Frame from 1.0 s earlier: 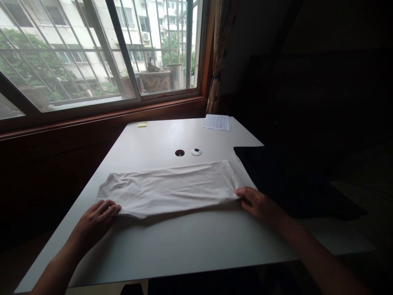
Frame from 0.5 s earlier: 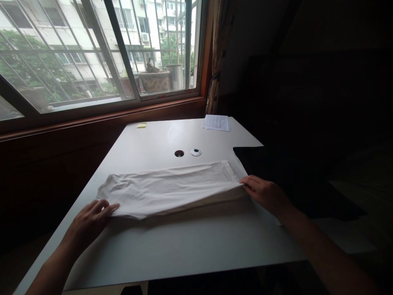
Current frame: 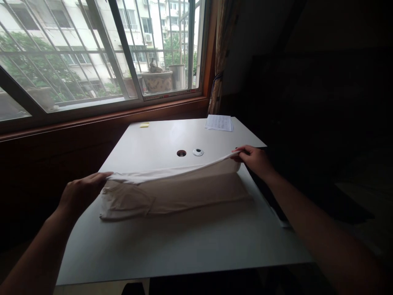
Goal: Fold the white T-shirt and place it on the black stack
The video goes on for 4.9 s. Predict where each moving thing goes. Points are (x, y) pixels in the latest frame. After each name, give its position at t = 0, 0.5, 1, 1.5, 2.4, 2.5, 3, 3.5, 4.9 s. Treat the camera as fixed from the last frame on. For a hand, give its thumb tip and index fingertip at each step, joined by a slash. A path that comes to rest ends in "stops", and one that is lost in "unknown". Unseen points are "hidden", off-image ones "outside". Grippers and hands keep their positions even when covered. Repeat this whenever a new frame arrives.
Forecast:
right hand: (237, 153)/(234, 151) (246, 168)/(241, 167) (251, 191)/(245, 190) (254, 195)/(245, 195) (208, 175)/(208, 165) (210, 174)/(210, 164) (214, 171)/(215, 161) (220, 168)/(223, 159) (222, 166)/(225, 159)

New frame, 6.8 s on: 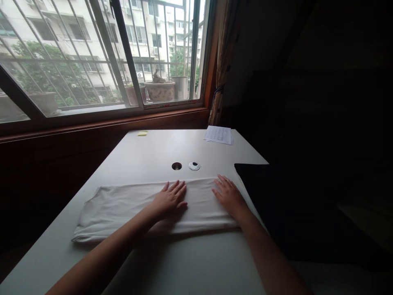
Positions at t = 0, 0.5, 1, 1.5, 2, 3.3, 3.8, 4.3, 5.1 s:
left hand: (186, 205)/(188, 186) (187, 198)/(186, 182) (142, 197)/(146, 183) (117, 189)/(120, 179) (153, 194)/(157, 181) (141, 194)/(142, 182) (142, 195)/(144, 183) (123, 195)/(124, 183) (103, 196)/(96, 184)
right hand: (215, 189)/(215, 180) (213, 189)/(215, 178) (214, 190)/(215, 178) (214, 190)/(216, 178) (216, 188)/(218, 178) (222, 187)/(222, 179) (222, 187)/(222, 179) (223, 187)/(223, 178) (233, 202)/(237, 204)

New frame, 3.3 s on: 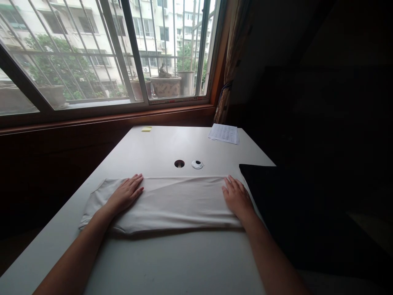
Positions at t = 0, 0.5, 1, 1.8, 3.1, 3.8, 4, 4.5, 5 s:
white T-shirt: (170, 205) (170, 205) (170, 205) (168, 205) (156, 208) (179, 210) stops
left hand: (143, 189)/(144, 178) (143, 190)/(146, 179) (126, 189)/(127, 178) (106, 189)/(100, 177) (119, 185)/(120, 178) (131, 191)/(136, 186) stops
right hand: (225, 187)/(225, 179) (225, 187)/(225, 179) (226, 187)/(226, 178) (236, 204)/(239, 205) (176, 213)/(173, 204) (197, 217)/(192, 213) (175, 232)/(174, 227) (173, 230)/(175, 231) (175, 235)/(175, 236)

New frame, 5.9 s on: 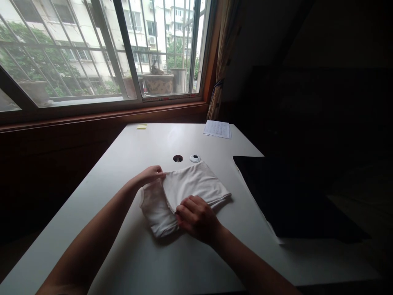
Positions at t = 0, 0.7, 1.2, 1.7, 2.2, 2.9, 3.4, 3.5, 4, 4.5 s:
white T-shirt: (182, 197) (177, 201) (176, 202) (173, 204) (172, 210) (173, 211) (173, 211) (173, 211) (173, 211) (178, 216)
left hand: (166, 175)/(162, 177) (160, 172)/(158, 168) (146, 170)/(146, 165) (134, 191)/(136, 185) (149, 189)/(156, 181) (170, 200)/(172, 184) (198, 189)/(201, 177) (197, 183)/(199, 172) (196, 178)/(198, 166) (217, 239)/(222, 212)
right hand: (179, 215)/(179, 215) (181, 212)/(179, 212) (169, 220)/(168, 220) (151, 244)/(154, 241) (162, 247)/(160, 242) (201, 233)/(194, 211) (205, 233)/(198, 210) (206, 233)/(198, 210) (219, 221)/(210, 217) (232, 203)/(223, 197)

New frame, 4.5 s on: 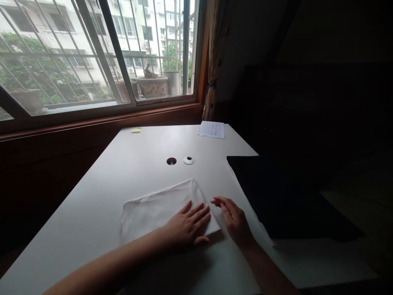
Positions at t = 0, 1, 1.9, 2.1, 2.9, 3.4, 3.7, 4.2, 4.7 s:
white T-shirt: (168, 221) (168, 224) (170, 219) (176, 207) (172, 207) stops
left hand: (207, 243)/(213, 215) (191, 261)/(203, 230) (147, 195)/(147, 180) (151, 188)/(151, 174) (147, 191)/(149, 180) (147, 191)/(150, 180) unknown
right hand: (222, 205)/(214, 200) (209, 215)/(202, 202) (206, 215)/(207, 192) (208, 200)/(210, 181) (172, 215)/(173, 194) (146, 256)/(146, 220) (138, 274)/(136, 234) outside/(128, 262) (180, 234)/(178, 207)

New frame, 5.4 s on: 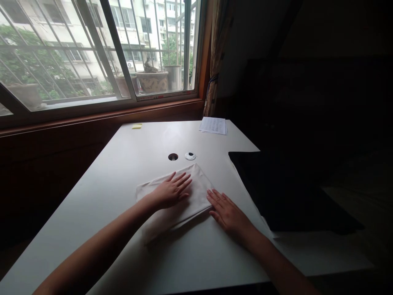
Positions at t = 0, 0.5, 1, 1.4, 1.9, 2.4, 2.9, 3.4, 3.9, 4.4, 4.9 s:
white T-shirt: (176, 202) (176, 202) (176, 202) (176, 202) (176, 202) (176, 202) (176, 202) (175, 203) (178, 203) (184, 205) (184, 207)
left hand: (188, 196)/(193, 181) (194, 178)/(198, 167) (179, 168)/(181, 157) (167, 193)/(173, 180) (144, 180)/(147, 169) (184, 240)/(192, 213) (149, 241)/(162, 226) (152, 187)/(153, 178) (148, 191)/(150, 180) (155, 218)/(164, 199) (157, 203)/(163, 200)
right hand: (212, 211)/(205, 195) (211, 213)/(206, 196) (212, 213)/(206, 197) (212, 213)/(206, 197) (214, 211)/(206, 196) (214, 211)/(205, 196) (213, 211)/(206, 196) (215, 215)/(205, 208) (217, 205)/(208, 199) (208, 182)/(209, 176) (200, 185)/(201, 175)

